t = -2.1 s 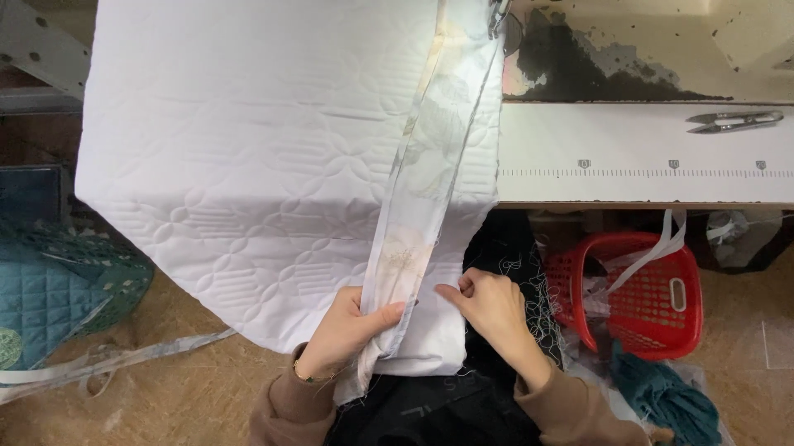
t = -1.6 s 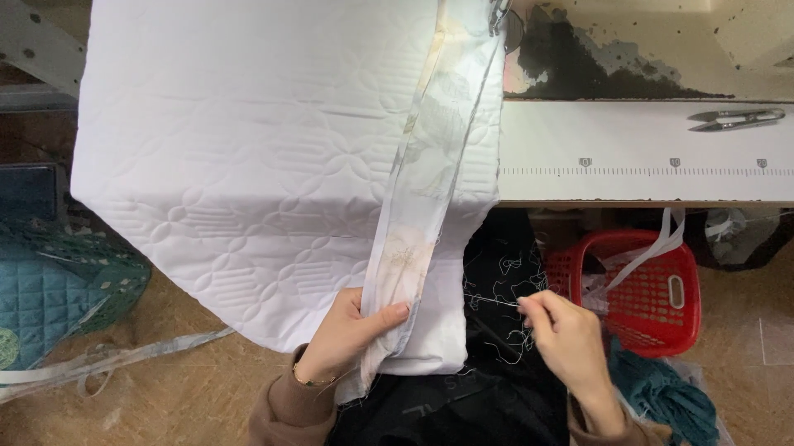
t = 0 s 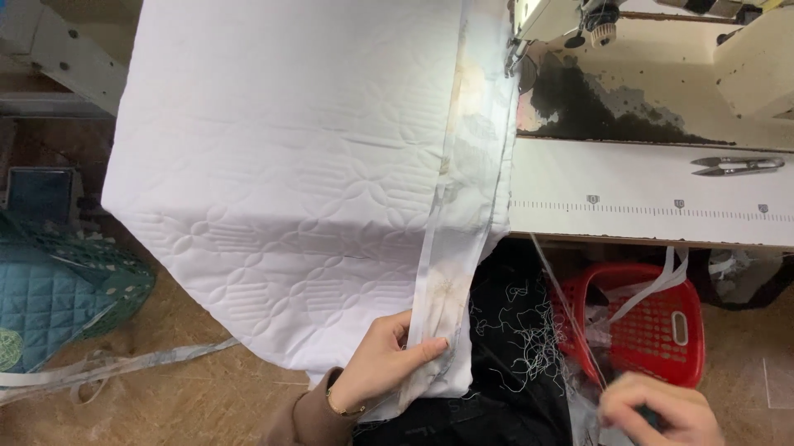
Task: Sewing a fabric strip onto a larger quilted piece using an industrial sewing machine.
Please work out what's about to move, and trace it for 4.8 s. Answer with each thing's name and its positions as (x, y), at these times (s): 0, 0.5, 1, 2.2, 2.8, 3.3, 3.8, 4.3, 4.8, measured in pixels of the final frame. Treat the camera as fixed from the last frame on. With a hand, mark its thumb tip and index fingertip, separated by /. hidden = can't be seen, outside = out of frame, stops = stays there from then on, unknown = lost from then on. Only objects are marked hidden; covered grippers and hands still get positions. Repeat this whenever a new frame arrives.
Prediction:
white quilted fabric: (304, 180) (304, 180) (304, 180) (304, 180) (304, 180) (306, 98) (303, 80) (287, 51) (304, 5)
pale patterned fabric strip: (462, 198) (463, 189) (467, 172) hidden (476, 142) (479, 144) (485, 120) (484, 100) (484, 78)
tangle of loose white threads: (531, 341) (530, 341) (529, 341) (538, 325) stops
left hand: (447, 342)/(443, 339) (449, 307)/(447, 288) (459, 329)/(445, 340) unknown

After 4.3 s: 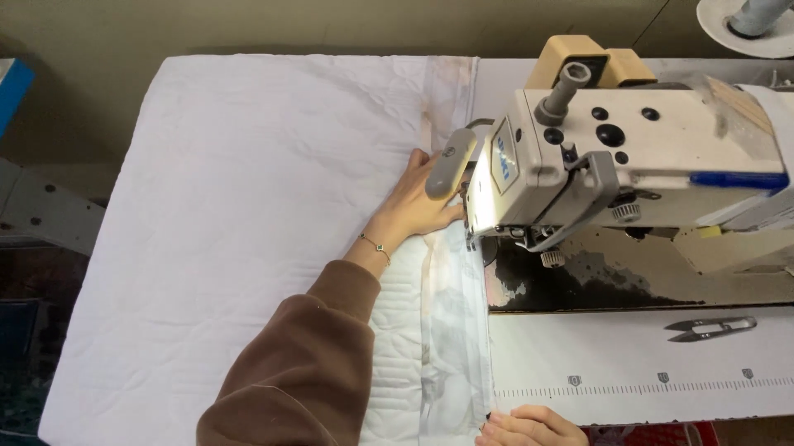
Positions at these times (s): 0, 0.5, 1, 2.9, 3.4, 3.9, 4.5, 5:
white quilted fabric: (254, 242) (273, 194) (280, 174) (282, 351) (266, 421) stops
pale patterned fabric strip: (454, 273) (452, 250) (454, 261) (457, 347) (460, 350) (462, 337) (461, 319) (462, 336)
left hand: (464, 203)/(460, 195) (474, 146)/(448, 136) (452, 93)/(433, 79) outside outside outside outside outside
right hand: (490, 438)/(478, 432) (503, 337)/(482, 326) (522, 291)/(483, 271) outside outside (430, 401)/(445, 403) (426, 368)/(431, 372) outside

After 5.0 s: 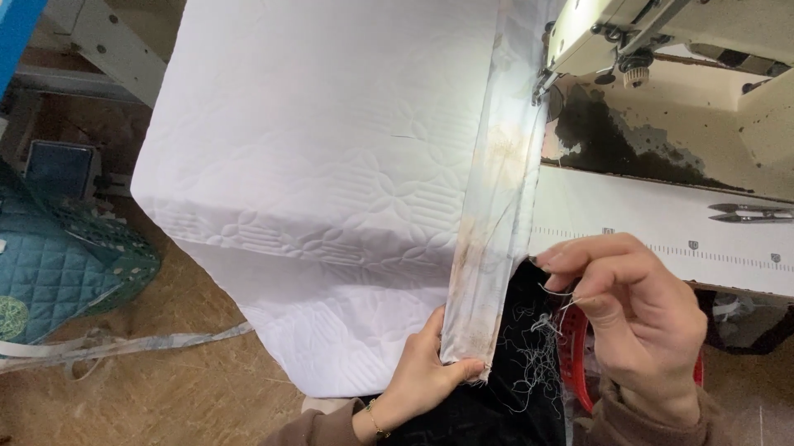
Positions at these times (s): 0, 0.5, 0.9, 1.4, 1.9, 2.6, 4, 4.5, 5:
pale patterned fabric strip: (502, 180) (499, 193) (500, 204) (500, 203) (497, 203) (503, 182) (516, 142) (520, 140) (524, 139)
metal thread snips: (751, 213) (751, 213) (751, 213) (751, 213) (751, 213) (751, 213) (521, 185) (523, 185) (598, 231)
left hand: (484, 364)/(466, 306) (474, 353)/(469, 323) (477, 359)/(474, 337) (472, 361)/(469, 325) (473, 353)/(471, 348) (480, 346)/(465, 325) (503, 193)/(492, 200) (505, 195)/(492, 202) (471, 203)/(474, 218)
right hand: (591, 287)/(583, 289) (572, 356)/(575, 351) (539, 411)/(529, 374) (506, 348)/(510, 355) outside (561, 213)/(552, 196) (514, 190)/(534, 191) (514, 190)/(536, 186) (575, 227)/(588, 222)

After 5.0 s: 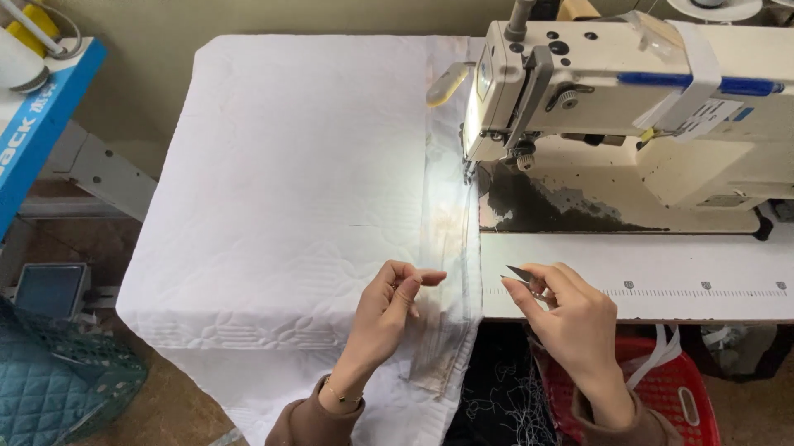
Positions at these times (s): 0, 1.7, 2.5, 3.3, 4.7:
pale patterned fabric strip: (448, 217) (443, 270) (440, 272) (444, 254) (440, 251)
metal thread snips: (531, 284) hidden (542, 368) (602, 379) (497, 340)
left hand: (415, 276)/(421, 288) (458, 395)/(444, 381) (458, 412)/(446, 419) (456, 412)/(442, 418) (454, 412)/(435, 417)
right hand: (507, 284)/(520, 278) outside (502, 352)/(510, 329) (576, 381)/(575, 360) (511, 305)/(489, 304)

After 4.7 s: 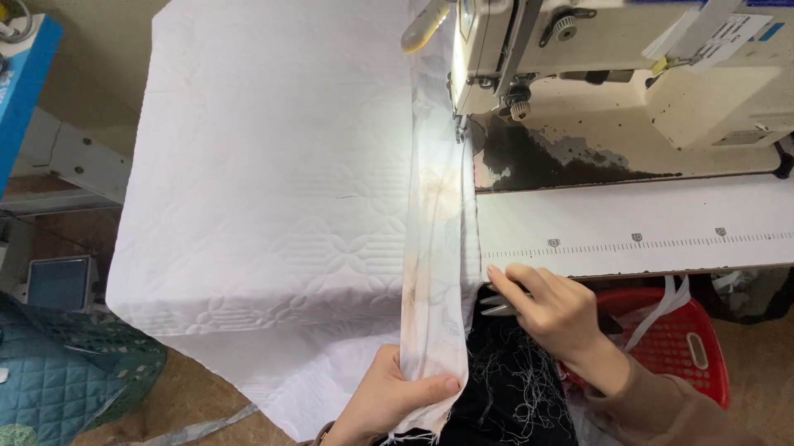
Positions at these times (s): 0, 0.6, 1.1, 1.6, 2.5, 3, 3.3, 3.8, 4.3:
white quilted fabric: (285, 217) (285, 217) (285, 217) (285, 217) (285, 217) (283, 195) (281, 191) (280, 180) (278, 165)
pale patterned fabric strip: (435, 217) (437, 199) (439, 193) (436, 201) (442, 203) (448, 199) (447, 200) (445, 184) (447, 168)
metal thread snips: (501, 306) (502, 221) (502, 162) (525, 206) (683, 190) stops
left hand: (460, 381)/(441, 387) (460, 376)/(446, 377) (460, 374)/(449, 376) (456, 376)/(447, 375) (475, 381)/(446, 397) (492, 385)/(440, 381) (481, 389)/(438, 384) (418, 154)/(415, 149) (455, 120)/(440, 104)
right hand: (516, 268)/(492, 269) (519, 178)/(509, 154) (490, 165)/(482, 149) (496, 219)/(496, 181) (493, 206)/(471, 184) (474, 262)/(467, 252) (479, 277)/(468, 270) (476, 278)/(473, 282) (485, 272)/(488, 280)

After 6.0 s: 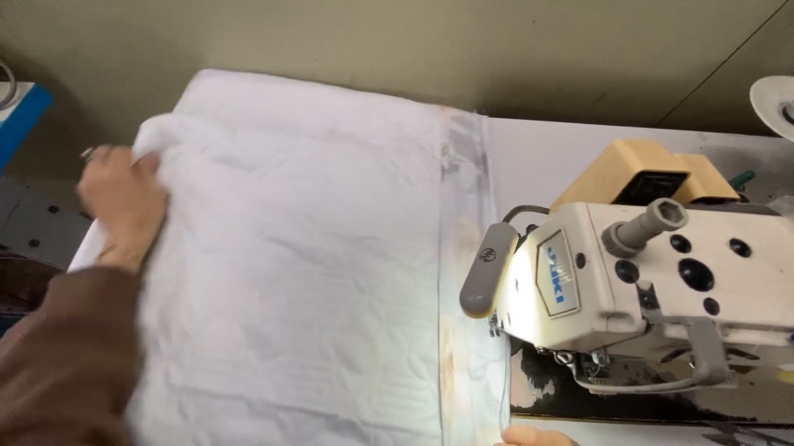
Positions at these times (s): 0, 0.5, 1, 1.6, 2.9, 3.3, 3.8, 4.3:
white quilted fabric: (304, 260) (296, 331) outside outside outside outside outside (258, 439)
left hand: (151, 160)/(137, 175) (174, 251)/(150, 216) outside/(134, 408) outside outside outside outside outside

